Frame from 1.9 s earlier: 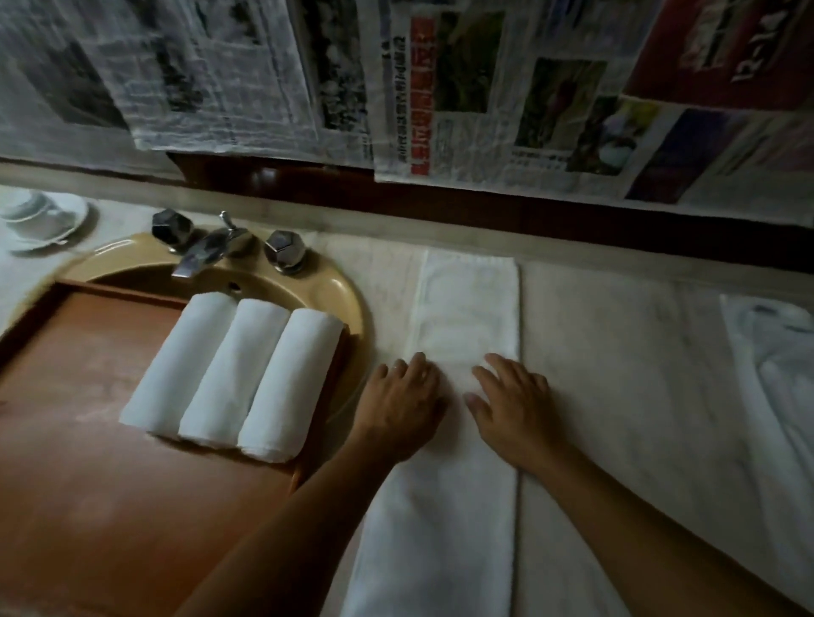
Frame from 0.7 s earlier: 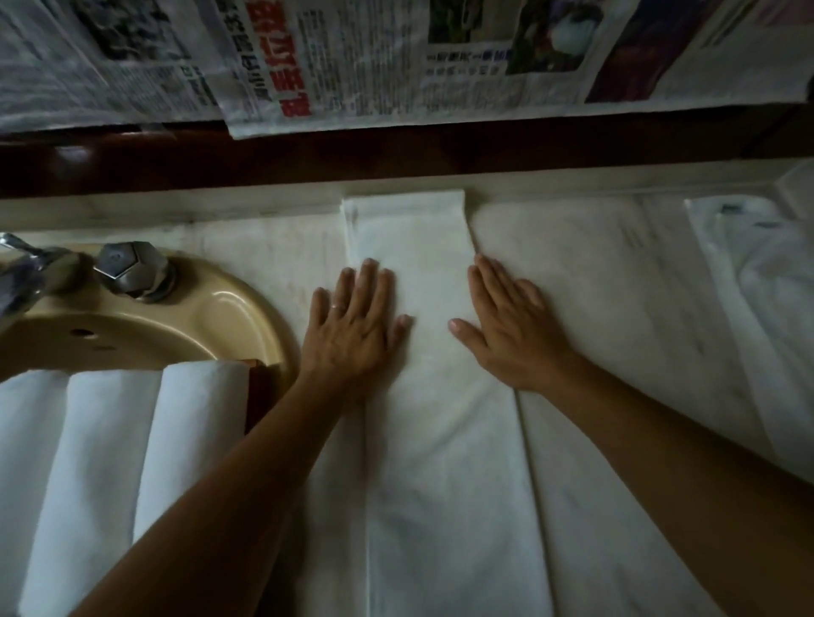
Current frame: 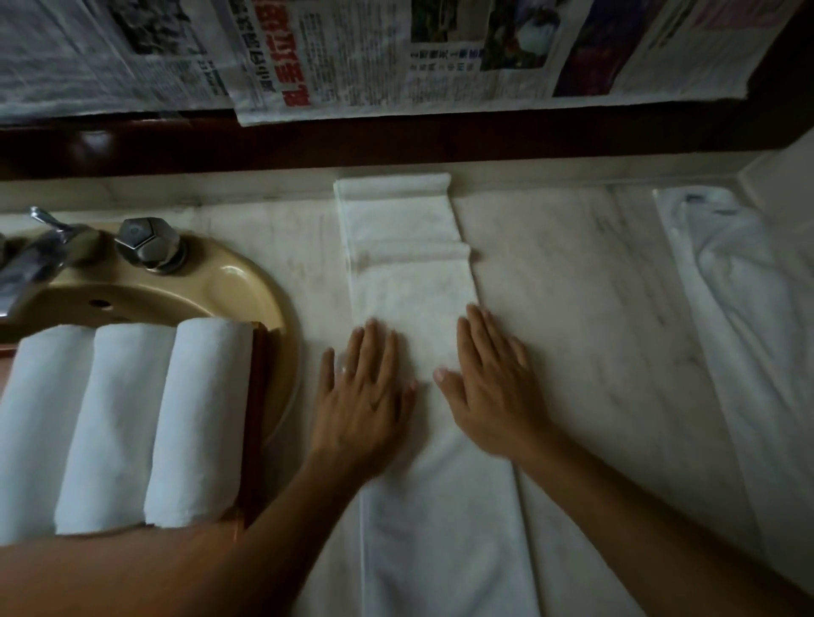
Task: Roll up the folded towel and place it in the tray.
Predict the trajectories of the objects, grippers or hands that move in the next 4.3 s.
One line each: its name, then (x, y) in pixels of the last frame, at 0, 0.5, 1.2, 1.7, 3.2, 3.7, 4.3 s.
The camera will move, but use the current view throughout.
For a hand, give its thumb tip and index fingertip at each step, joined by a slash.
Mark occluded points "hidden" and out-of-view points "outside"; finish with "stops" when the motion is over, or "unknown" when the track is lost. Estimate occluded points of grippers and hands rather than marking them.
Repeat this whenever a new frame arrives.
white folded hand towel: (430, 407) (436, 409) (431, 409) (449, 437) (472, 516) (473, 513) (475, 524)
left hand: (416, 381)/(388, 324) (423, 432)/(400, 373) (431, 531)/(401, 457) outside/(423, 602) outside outside outside
right hand: (441, 370)/(467, 323) (448, 415)/(471, 359) (470, 502)/(491, 431) outside/(506, 570) outside outside outside

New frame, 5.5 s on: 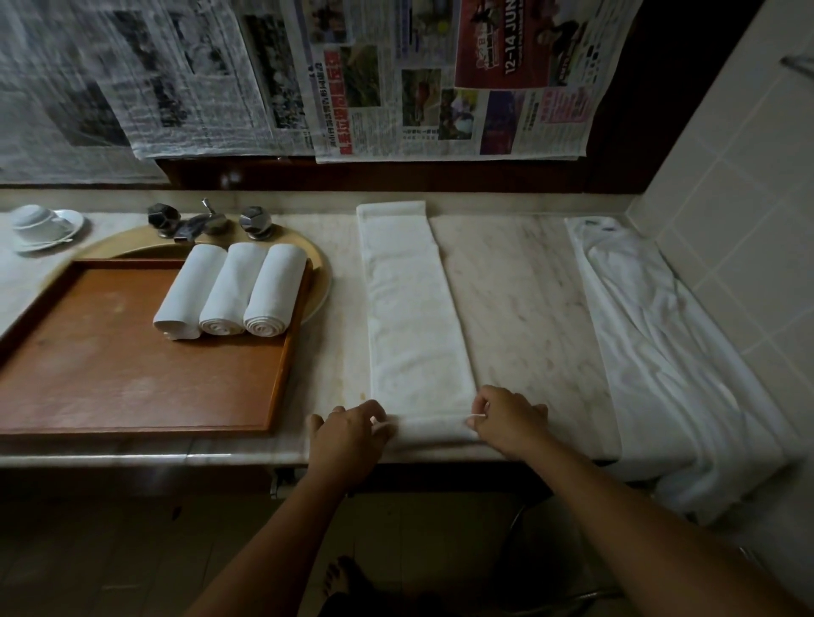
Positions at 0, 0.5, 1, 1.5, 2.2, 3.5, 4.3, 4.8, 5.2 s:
left hand: (394, 412)/(385, 412) (375, 479)/(379, 455) (390, 414)/(384, 417) (388, 453)/(384, 435) (388, 412)/(386, 422) (394, 399)/(380, 401) (394, 407)/(389, 397) (388, 417)/(391, 409) (397, 408)/(389, 392)
right hand: (467, 410)/(479, 413) (469, 468)/(470, 444) (463, 407)/(470, 409) (474, 441)/(469, 422) (470, 401)/(475, 405) (464, 394)/(476, 392) (473, 397)/(467, 389) (485, 407)/(467, 394) (470, 393)/(464, 380)

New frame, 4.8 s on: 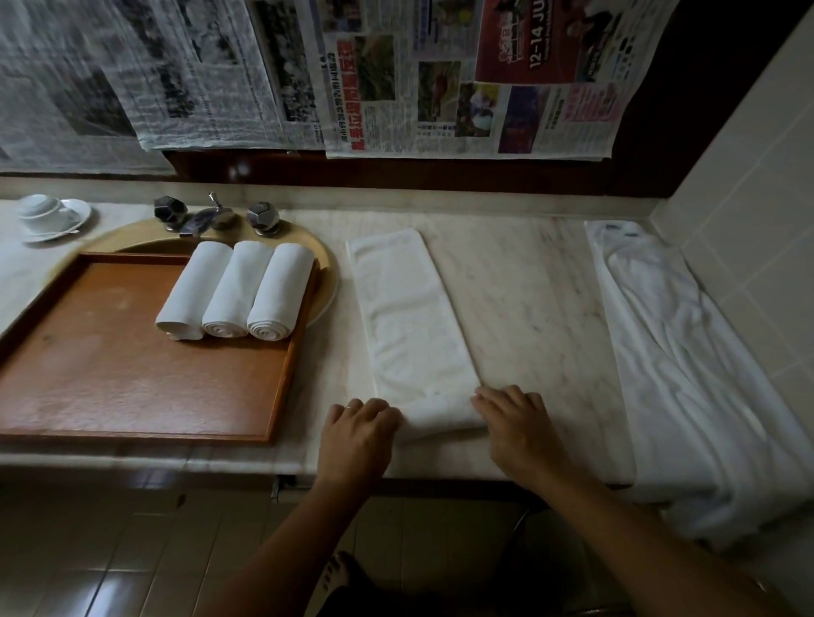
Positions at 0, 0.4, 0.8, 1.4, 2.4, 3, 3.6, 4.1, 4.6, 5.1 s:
white folded hand towel: (415, 346) (415, 346) (410, 341) (414, 346) (414, 353) (405, 350) (409, 364) stops
left hand: (392, 430)/(395, 422) (402, 422)/(395, 404) (398, 396)/(383, 390) (404, 414)/(394, 398) (402, 423)/(393, 409) (393, 414)/(394, 413) (393, 415)/(387, 405) (399, 430)/(391, 419) (390, 408)/(387, 409) (397, 429)/(388, 410)
right hand: (494, 424)/(476, 409) (479, 409)/(473, 394) (469, 380)/(478, 375) (476, 403)/(477, 393) (473, 403)/(469, 387) (465, 373)/(466, 377) (462, 394)/(461, 395) (470, 413)/(467, 394) (464, 395)/(466, 390) (467, 412)/(464, 389)

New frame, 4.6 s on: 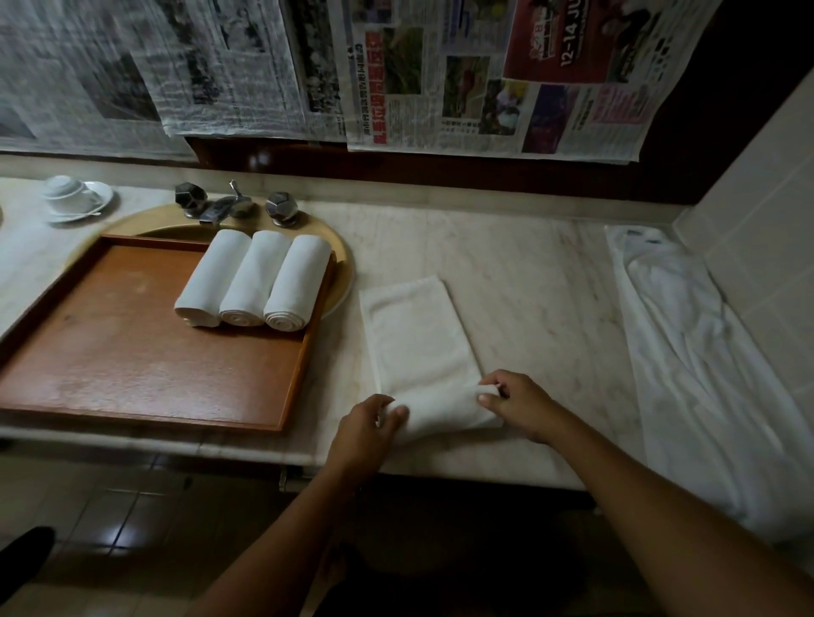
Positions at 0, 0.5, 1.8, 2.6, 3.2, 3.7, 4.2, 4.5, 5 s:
white folded hand towel: (426, 369) (425, 368) (420, 385) (416, 387) (415, 391) (421, 400) (419, 393) (421, 405) (421, 402)
left hand: (403, 405)/(399, 405) (409, 426)/(401, 407) (405, 436)/(400, 416) (407, 443)/(392, 412) (397, 410)/(384, 396) (400, 435)/(388, 404) (394, 407)/(385, 398) (396, 446)/(387, 406) (387, 401)/(376, 386)
right hand: (477, 396)/(479, 391) (480, 413)/(477, 390) (478, 415)/(471, 398) (469, 425)/(468, 394) (455, 387)/(470, 382) (465, 425)/(466, 398) (460, 391)/(459, 382) (462, 436)/(460, 399) (457, 392)/(465, 378)

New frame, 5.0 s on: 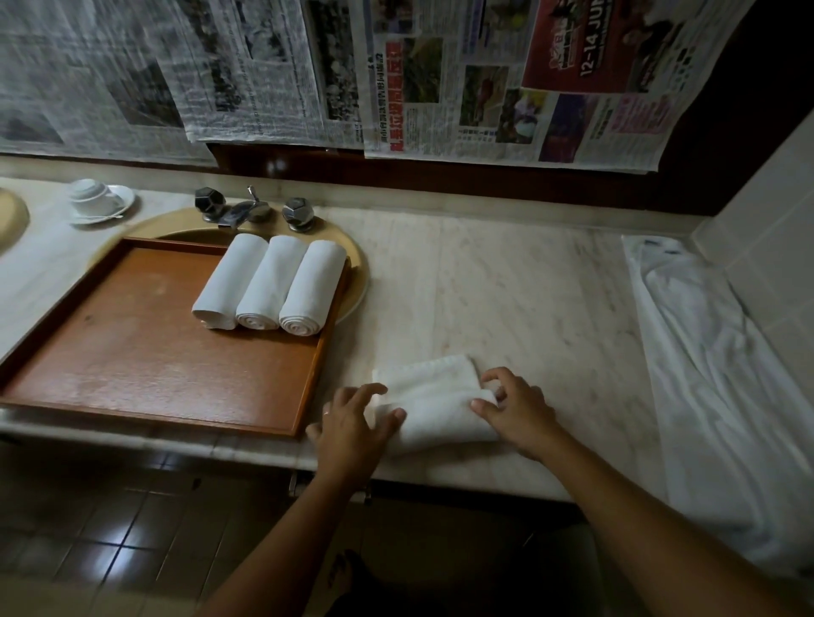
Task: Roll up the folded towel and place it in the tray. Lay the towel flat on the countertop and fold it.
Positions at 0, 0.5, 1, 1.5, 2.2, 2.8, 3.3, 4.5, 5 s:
white folded hand towel: (435, 410) (439, 423) (438, 413) (446, 439) (440, 424) (411, 338) (213, 252) (193, 271) (193, 271)
left hand: (401, 408)/(390, 393) (411, 454)/(400, 418) (404, 411)/(389, 394) (408, 448)/(396, 424) (406, 406)/(372, 428) (370, 320)/(351, 329) (167, 255)/(181, 273) (199, 229)/(194, 235) (475, 262)/(466, 259)
right hand: (471, 401)/(479, 387) (482, 442)/(476, 408) (477, 397)/(483, 391) (480, 445)/(483, 416) (477, 396)/(493, 404) (461, 325)/(455, 332) (249, 208)/(258, 219) (254, 213)/(259, 226) (524, 269)/(531, 279)

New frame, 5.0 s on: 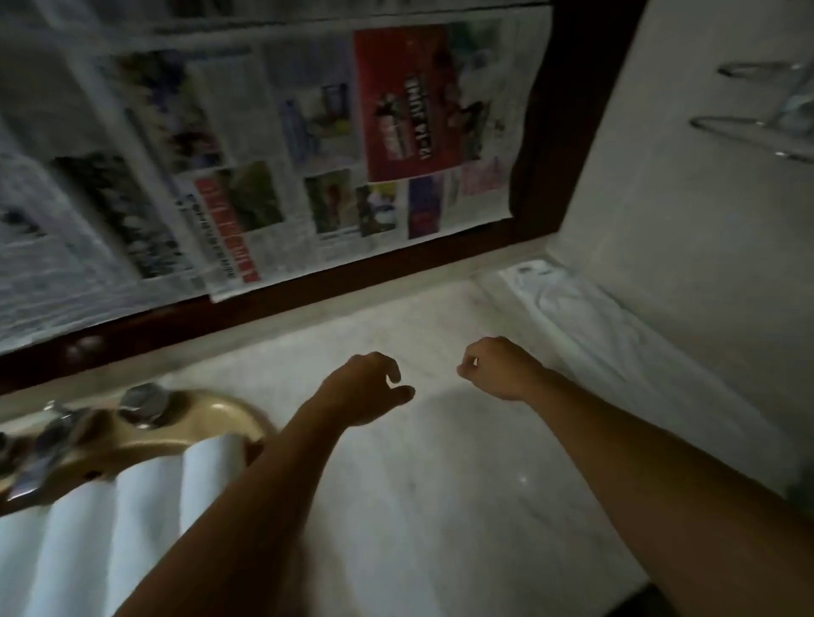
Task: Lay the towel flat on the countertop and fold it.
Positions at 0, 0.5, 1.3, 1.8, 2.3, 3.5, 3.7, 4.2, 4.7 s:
white hand towel with label: (636, 363) (636, 363) (608, 368) (639, 328) (794, 607) outside (563, 560) (471, 477) (435, 420)
left hand: (414, 390)/(398, 383) (540, 338)/(524, 340) (544, 328)/(533, 334) (598, 309)/(555, 288) (563, 566)/(519, 541) (389, 549)/(377, 566) (362, 421)/(355, 432) (413, 426)/(379, 403) (381, 368)/(352, 349)
right hand: (460, 367)/(468, 371) (553, 319)/(560, 317) (580, 269)/(584, 267) (584, 219)/(575, 209) outside (737, 365)/(748, 396) (635, 306)/(635, 329) (471, 388)/(465, 367) (428, 341)/(427, 318)

